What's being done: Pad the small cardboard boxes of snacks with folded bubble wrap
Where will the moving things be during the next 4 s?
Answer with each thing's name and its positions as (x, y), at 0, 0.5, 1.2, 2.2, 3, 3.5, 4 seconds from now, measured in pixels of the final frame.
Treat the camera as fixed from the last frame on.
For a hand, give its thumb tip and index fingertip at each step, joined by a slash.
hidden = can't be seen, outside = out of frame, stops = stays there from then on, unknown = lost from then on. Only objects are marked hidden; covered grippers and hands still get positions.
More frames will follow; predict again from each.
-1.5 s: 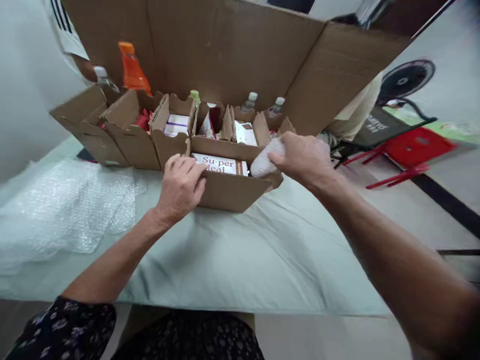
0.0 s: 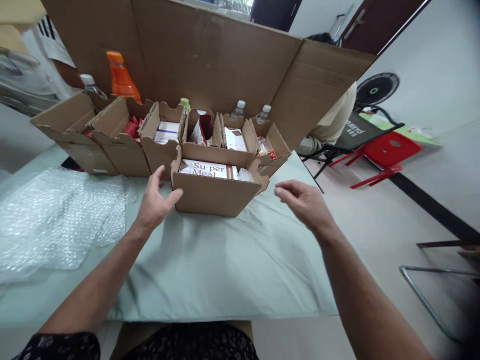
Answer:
cardboard box with Super Meal carton: (216, 188) (217, 194) (247, 182) (275, 224) (315, 235) (318, 213) hidden
small bubble wrap roll: (245, 175) (250, 184) (312, 177) (327, 226) (372, 253) hidden hidden
left hand: (182, 189)/(168, 166) (194, 204)/(190, 189) (222, 216)/(200, 174) (272, 246)/(249, 204) (290, 225)/(289, 207) (270, 224)/(268, 205) (265, 241)/(268, 228)
right hand: (275, 187)/(273, 190) (241, 210)/(243, 201) (281, 215)/(284, 201) (305, 252)/(313, 238) (327, 269)/(335, 251) (325, 239)/(364, 236) unknown

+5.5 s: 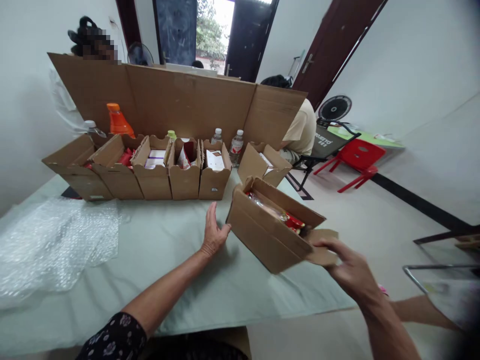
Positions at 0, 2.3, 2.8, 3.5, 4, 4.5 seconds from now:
cardboard box with red-wrapped pastry: (276, 226) (193, 196) stops
bubble wrap sheet: (49, 240) (35, 244) (31, 239) (71, 279) (170, 283) (190, 256)
left hand: (227, 226)/(218, 203) (19, 244)/(26, 241) (12, 236)/outside (34, 277)/(37, 287) (148, 233)/(155, 234) (168, 296)/(175, 276)

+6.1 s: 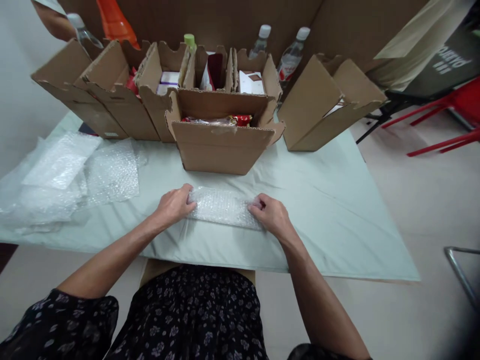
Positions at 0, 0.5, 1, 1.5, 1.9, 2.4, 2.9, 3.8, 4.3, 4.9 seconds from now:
bubble wrap sheet: (223, 207) (211, 232) (210, 222) (211, 221) (210, 216) (209, 216) (208, 216) (192, 220) (213, 208) (272, 108)
left hand: (190, 203)/(190, 193) (212, 196)/(221, 178) (193, 264)/(208, 258) (203, 239)/(208, 231) (201, 249)/(206, 238) (198, 233)/(203, 231) (200, 236)/(203, 229) (193, 225)/(195, 213) (200, 213)/(196, 185) (206, 151)/(216, 153)
right hand: (251, 207)/(254, 209) (214, 264)/(216, 241) (218, 264)/(214, 251) (214, 265)/(205, 252) (216, 246)/(205, 244) (215, 233)/(211, 228) (215, 231)/(209, 227) (195, 232)/(199, 213) (215, 208)/(217, 201) (277, 97)/(279, 97)

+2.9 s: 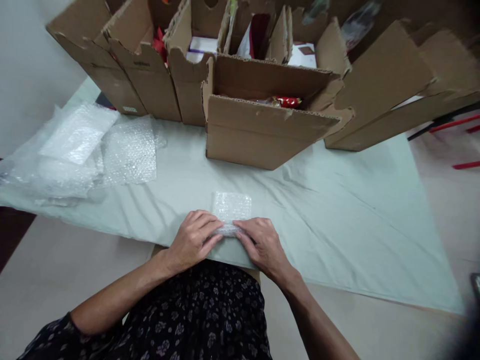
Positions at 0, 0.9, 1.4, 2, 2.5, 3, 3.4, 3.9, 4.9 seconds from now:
cardboard box with red-wrapped pastry: (266, 118) (266, 118) (266, 118) (268, 117) (275, 109) (270, 123) (279, 117) (300, 44) (272, 155)
bubble wrap sheet: (231, 213) (216, 215) (251, 209) (353, 86) (294, 133) hidden hidden hidden hidden
left hand: (221, 233)/(225, 226) (217, 221)/(219, 209) (233, 212)/(233, 179) (249, 138)/(258, 142) (255, 123)/(269, 121) (226, 127)/(216, 102) (232, 120)/(227, 104) (200, 4)/outside (221, 155)/(217, 131)
right hand: (237, 230)/(230, 224) (219, 230)/(223, 209) (254, 210)/(255, 201) (371, 68)/(368, 70) (281, 130)/(307, 128) (304, 158)/(303, 140) (317, 134)/(298, 123) (411, 58)/(329, 69) (302, 173)/(286, 162)

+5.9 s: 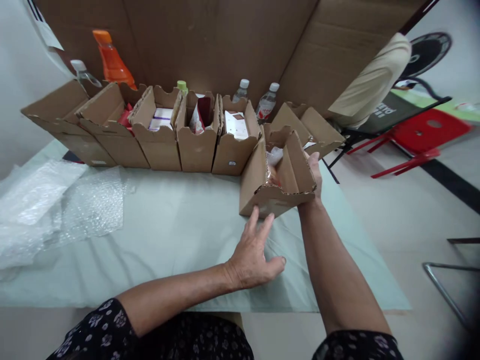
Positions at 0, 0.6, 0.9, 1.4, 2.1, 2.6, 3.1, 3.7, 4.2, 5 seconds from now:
cardboard box with red-wrapped pastry: (276, 175) (277, 155) (279, 148) (274, 139) stops
cardboard box with white and brown carton: (235, 137) (235, 137) (235, 137) (235, 135) (284, 242) (225, 171) (210, 166) (204, 170) stops
bubble wrap sheet: (275, 156) (274, 137) (272, 127) hidden hidden hidden hidden hidden hidden hidden
bubble wrap sheet: (39, 192) (39, 192) (39, 192) (39, 192) (39, 192) (39, 192) (39, 192) (39, 192) (66, 193) (185, 247)
left hand: (284, 264)/(272, 215) (294, 222)/(285, 185) (279, 203)/(277, 179) (235, 242)/(242, 228) (221, 253)/(222, 214) (188, 192)/(189, 168) (173, 189)/(170, 166) (49, 219)/(40, 204) (12, 197)/(32, 201) (143, 295)/(156, 277)

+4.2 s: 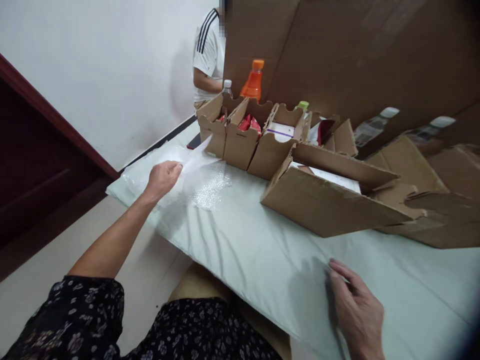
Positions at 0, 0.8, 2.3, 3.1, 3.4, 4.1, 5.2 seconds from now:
bubble wrap sheet: (191, 172) (274, 259) (298, 287) (294, 287) (292, 286) (275, 286) (280, 283)
left hand: (180, 166)/(182, 171) (246, 282)/(251, 272) (258, 261)/(256, 267) (257, 256)/(255, 259) (253, 246)/(252, 245) (276, 279)/(284, 272) (277, 208)/(278, 176)
right hand: (332, 270)/(328, 264) (309, 262)/(300, 256) (342, 335)/(345, 311) (326, 306)/(327, 295) (333, 309)/(333, 287) (306, 339)/(295, 305) (378, 198)/(378, 202)

